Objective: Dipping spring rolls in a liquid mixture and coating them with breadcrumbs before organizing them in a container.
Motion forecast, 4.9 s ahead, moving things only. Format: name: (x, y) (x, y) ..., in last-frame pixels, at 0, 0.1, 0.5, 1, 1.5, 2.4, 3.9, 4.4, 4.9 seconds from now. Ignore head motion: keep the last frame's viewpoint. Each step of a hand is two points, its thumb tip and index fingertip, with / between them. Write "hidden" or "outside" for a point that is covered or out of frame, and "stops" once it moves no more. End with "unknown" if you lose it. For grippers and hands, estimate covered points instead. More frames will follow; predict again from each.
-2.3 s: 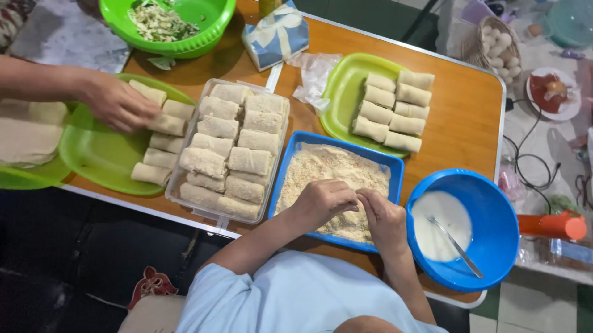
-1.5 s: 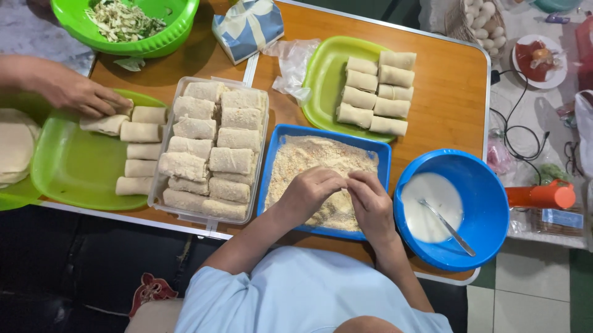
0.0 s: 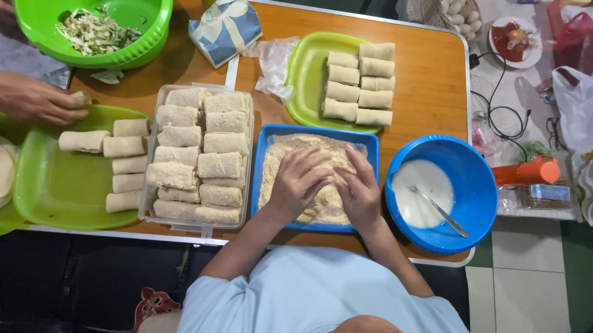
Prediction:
left hand: (331, 179)/(329, 170) (331, 179)/(328, 170) (328, 185)/(313, 188) (316, 187)/(317, 184) (329, 178)/(326, 170) (321, 175)/(327, 159) (318, 192)/(325, 171) (304, 206)/(316, 186) (323, 84)/(329, 78)
right hand: (334, 176)/(337, 167) (337, 177)/(338, 172) (346, 176)/(342, 172) (336, 188)/(348, 194) (338, 177)/(341, 178) (337, 182)/(335, 173) (344, 187)/(334, 173) (335, 191)/(328, 179) (333, 195)/(329, 186)

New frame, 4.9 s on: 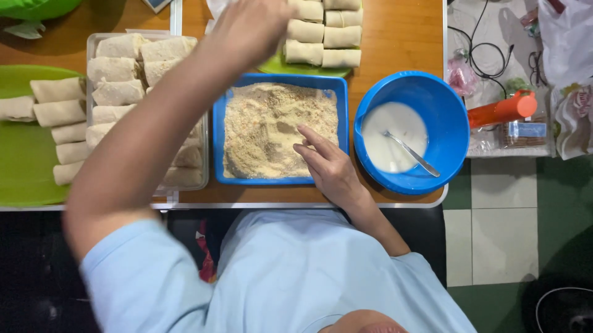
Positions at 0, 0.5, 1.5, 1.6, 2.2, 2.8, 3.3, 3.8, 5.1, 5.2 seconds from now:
pale spring roll: outside outside hidden hidden (407, 71) (397, 91) (396, 97) (393, 105) hidden hidden
metal fork: (411, 153) (411, 153) (411, 153) (414, 132) (421, 131) (433, 125) (435, 124) stops
left hand: (281, 25)/(287, 17) outside outside outside (398, 69)/(412, 48) (397, 92)/(403, 73) (390, 95)/(399, 78) (394, 87)/(400, 81) (398, 112)/(398, 107) (400, 116)/(397, 112)
right hand: (304, 156)/(297, 147) (316, 159)/(308, 150) (398, 138)/(399, 129) (405, 145)/(410, 128) (435, 150)/(424, 140) (448, 142)/(438, 134) (448, 134)/(439, 129) (448, 135)/(440, 134) (453, 143)/(445, 134) (452, 143)/(444, 132)

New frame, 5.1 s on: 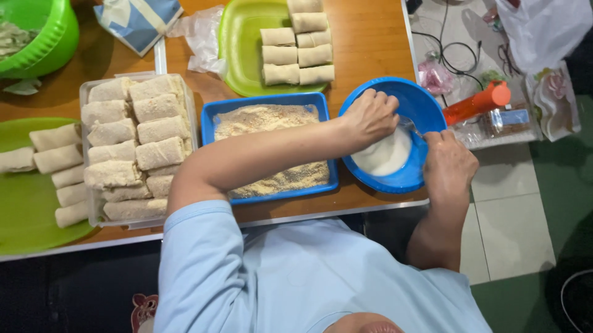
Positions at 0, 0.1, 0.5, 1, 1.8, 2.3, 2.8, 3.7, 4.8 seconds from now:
metal fork: (419, 134) (417, 132) (410, 129) (410, 135) (410, 137) (411, 138) (410, 139) (403, 139) (405, 128)
left hand: (380, 123)/(380, 119) (381, 127)/(378, 124) (356, 162)/(364, 148) (352, 163)/(363, 151) (348, 173)/(354, 164) (346, 174)/(354, 166) (346, 173)/(355, 166) (346, 171)/(355, 164) (364, 97)/(362, 96)
right hand: (437, 146)/(428, 138) (436, 146)/(426, 137) (427, 144)/(421, 132) (421, 148)/(423, 137) (422, 148)/(424, 141) (421, 148)/(424, 141) (421, 149)/(423, 141) (415, 149)/(415, 142) (422, 133)/(419, 132)

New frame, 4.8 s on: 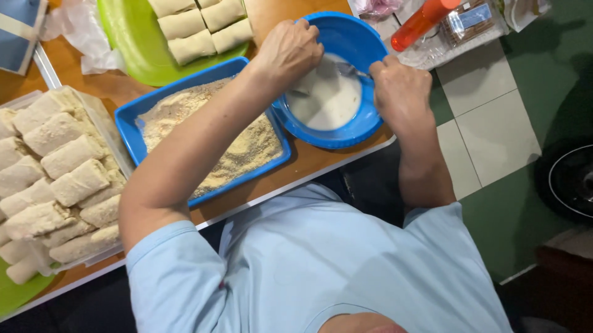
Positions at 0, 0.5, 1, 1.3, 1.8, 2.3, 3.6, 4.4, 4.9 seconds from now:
pale spring roll: (303, 85) (320, 102) (318, 107) (318, 107) (321, 113) (311, 114) (322, 109) (322, 111) (322, 79)
metal fork: (362, 75) (368, 87) (358, 72) (357, 73) (355, 96) (349, 119) (364, 83) (362, 87) (349, 85)
right hand: (381, 76)/(378, 76) (397, 89)/(383, 86) (380, 75)/(375, 71) (379, 71)/(376, 70) (381, 91)/(371, 90) (378, 120)/(369, 118) (392, 88)/(382, 85) (390, 93)/(386, 93) (367, 93)/(366, 92)

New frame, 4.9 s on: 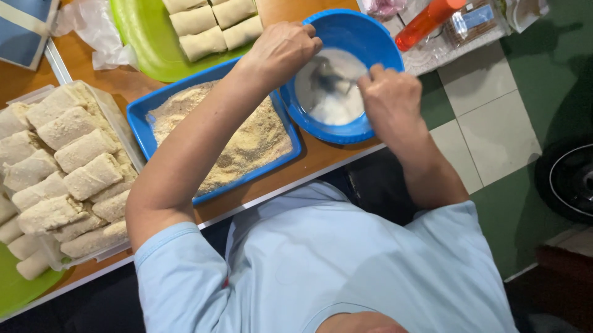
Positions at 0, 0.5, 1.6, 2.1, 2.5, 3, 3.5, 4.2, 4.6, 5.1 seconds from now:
pale spring roll: (323, 76) (333, 76) (314, 94) (312, 101) (314, 107) hidden hidden (350, 80) (351, 78) (354, 77)
metal fork: (350, 81) (378, 67) (350, 92) (346, 95) (348, 100) (358, 81) (354, 85) hidden hidden hidden
left hand: (302, 50)/(309, 49) (305, 48)/(311, 48) (303, 48)/(313, 49) (304, 80)/(310, 76) (307, 90)/(310, 85) (321, 92)/(320, 92) (338, 103)/(343, 103) (345, 76)/(350, 69) (346, 75)/(348, 66) (348, 75)/(352, 65)
right hand: (369, 89)/(367, 88) (401, 73)/(397, 65) (368, 89)/(365, 88) (359, 94)/(354, 93) (361, 101)/(357, 97) (373, 86)/(372, 83) (360, 90)/(359, 85) (348, 101)/(348, 77) (346, 95)/(347, 80) (345, 91)/(349, 82)

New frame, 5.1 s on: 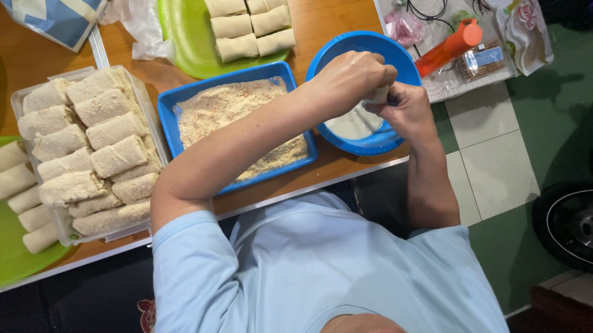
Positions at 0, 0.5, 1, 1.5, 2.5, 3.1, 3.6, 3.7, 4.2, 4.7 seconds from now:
pale spring roll: (378, 94) (382, 92) (369, 86) (239, 130) hidden hidden hidden hidden hidden hidden
left hand: (373, 92)/(378, 83) (374, 90)/(383, 81) (363, 82)/(370, 67) (228, 138)/(218, 118) (242, 122)/(212, 106) (243, 160)/(225, 126) (245, 188)/(203, 141) (247, 186)/(209, 143) (223, 153)/(213, 140) (233, 160)/(221, 126)
right hand: (367, 107)/(371, 99) (370, 102)/(375, 91) (366, 103)/(370, 79) (249, 139)/(249, 118) (234, 117)/(233, 96) (251, 153)/(235, 134) (276, 171)/(278, 149) (273, 173)/(275, 150) (265, 144)/(265, 138) (248, 161)/(232, 138)

